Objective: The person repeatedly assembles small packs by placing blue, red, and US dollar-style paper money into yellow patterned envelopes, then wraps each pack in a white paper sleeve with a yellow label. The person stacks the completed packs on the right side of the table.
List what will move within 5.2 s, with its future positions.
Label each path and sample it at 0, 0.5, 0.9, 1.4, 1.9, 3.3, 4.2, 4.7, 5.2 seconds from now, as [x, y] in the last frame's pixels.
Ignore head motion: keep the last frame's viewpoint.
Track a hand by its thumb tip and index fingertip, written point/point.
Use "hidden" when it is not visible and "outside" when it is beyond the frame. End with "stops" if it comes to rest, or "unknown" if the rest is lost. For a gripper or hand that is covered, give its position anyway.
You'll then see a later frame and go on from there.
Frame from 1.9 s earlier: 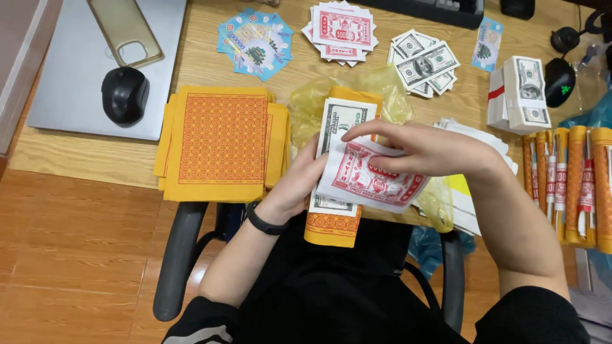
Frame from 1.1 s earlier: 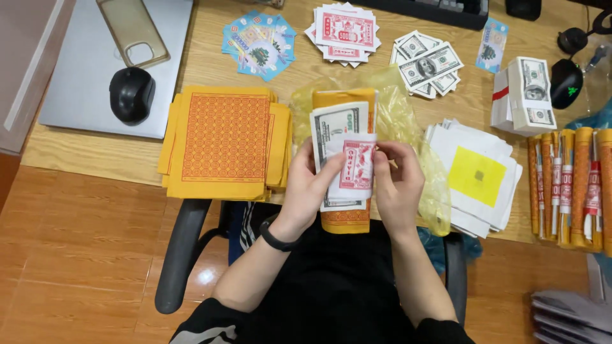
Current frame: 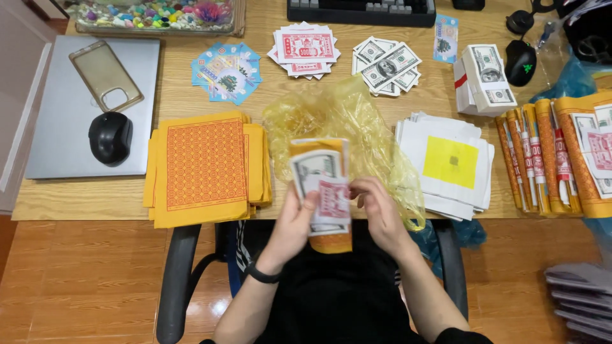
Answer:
folded yellow paper pack with dollar note: [322, 195] [289, 185] [289, 188] [290, 189] [341, 218] [336, 200] [282, 197] [343, 210] [350, 191]
red and white paper note: [333, 200] [300, 189] [299, 190] [300, 191] [340, 234] [337, 210] [332, 200] [329, 193] [355, 190]
left hand: [311, 190]/[315, 172] [273, 181]/[278, 163] [275, 181]/[281, 163] [277, 182]/[284, 165] [329, 218]/[334, 206] [325, 207]/[321, 198] [308, 224]/[308, 222] [257, 249]/[268, 225] [327, 215]/[320, 173]
right hand: [363, 197]/[350, 194] [365, 166]/[356, 154] [351, 138]/[346, 133] [350, 133]/[352, 134] [361, 209]/[359, 192] [342, 212]/[346, 201] [313, 212]/[310, 201] [354, 212]/[344, 198] [366, 177]/[358, 172]

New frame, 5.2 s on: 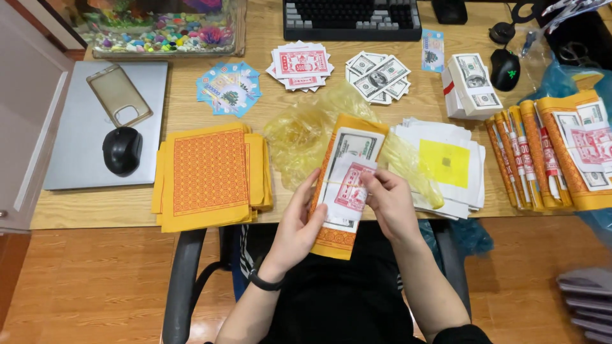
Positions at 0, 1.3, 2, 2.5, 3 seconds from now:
folded yellow paper pack with dollar note: [346, 186] [333, 229] [599, 132] outside [590, 110]
red and white paper note: [351, 185] [340, 231] outside outside [593, 115]
left hand: [325, 209]/[317, 170] [299, 198]/[309, 194] [333, 186]/[346, 177] [324, 197]/[334, 198] [333, 201]/[343, 204]
right hand: [361, 173]/[354, 169] [333, 234]/[340, 212] [600, 166]/[585, 140] outside [567, 133]/[561, 125]

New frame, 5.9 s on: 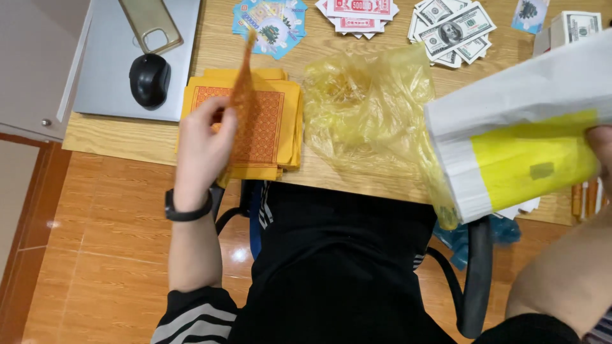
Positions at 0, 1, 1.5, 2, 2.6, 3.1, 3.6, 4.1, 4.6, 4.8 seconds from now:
yellow sheet with red pattern: [239, 105] [279, 171] [276, 174] [281, 110] [334, 171] [356, 189] [403, 263] [394, 172] [339, 168] [311, 154]
white sheet with yellow square: [535, 158] [263, 119] [258, 123] [281, 140] [334, 189] [350, 214] [397, 174] [441, 137] [367, 172] [337, 159]
left hand: [230, 110]/[240, 107] [226, 135]/[237, 128] [216, 127]/[232, 123] [253, 166]/[259, 154] [274, 185]/[287, 163] [301, 195]/[323, 187] [356, 226]/[380, 219] [398, 173]/[392, 145] [334, 149]/[341, 141] [302, 139]/[316, 130]
right hand: [593, 127]/[582, 103] [285, 96]/[288, 79] [278, 99]/[280, 81] [288, 128]/[292, 40] [413, 171]/[367, 161] [412, 198]/[394, 181] [438, 227]/[427, 240] [400, 150]/[428, 112] [363, 140]/[360, 92] [444, 6]/[430, 1]

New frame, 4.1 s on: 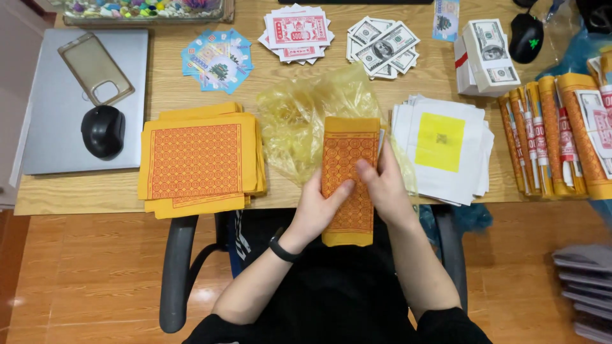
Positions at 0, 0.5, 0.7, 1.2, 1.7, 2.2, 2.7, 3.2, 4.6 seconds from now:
yellow sheet with red pattern: [349, 182] [298, 187] [270, 179] [251, 180] [210, 151] [253, 155] [265, 153] [268, 157] [271, 151]
white sheet with yellow square: [382, 143] [325, 187] [296, 180] [251, 150] [230, 135] [280, 149] [290, 147] [290, 152] hidden
US dollar-style note: [385, 48] [385, 48] [385, 48] [385, 48] [385, 48] [379, 48] [380, 49] [379, 46] [279, 149]
left hand: [354, 182]/[345, 157] [291, 170]/[298, 161] [259, 166]/[272, 154] [253, 174]/[235, 155] [210, 143]/[198, 167] [250, 159]/[246, 155] [261, 155]/[254, 142] [261, 158]/[258, 151] [260, 128]/[260, 126]
right hand: [348, 161]/[369, 123] [313, 157]/[301, 115] [359, 32]/[348, 30] [271, 203]/[268, 174] [278, 178]/[269, 169] [392, 62]/[370, 46] [390, 69]/[371, 38] [382, 65]/[373, 37] [286, 161]/[273, 160]

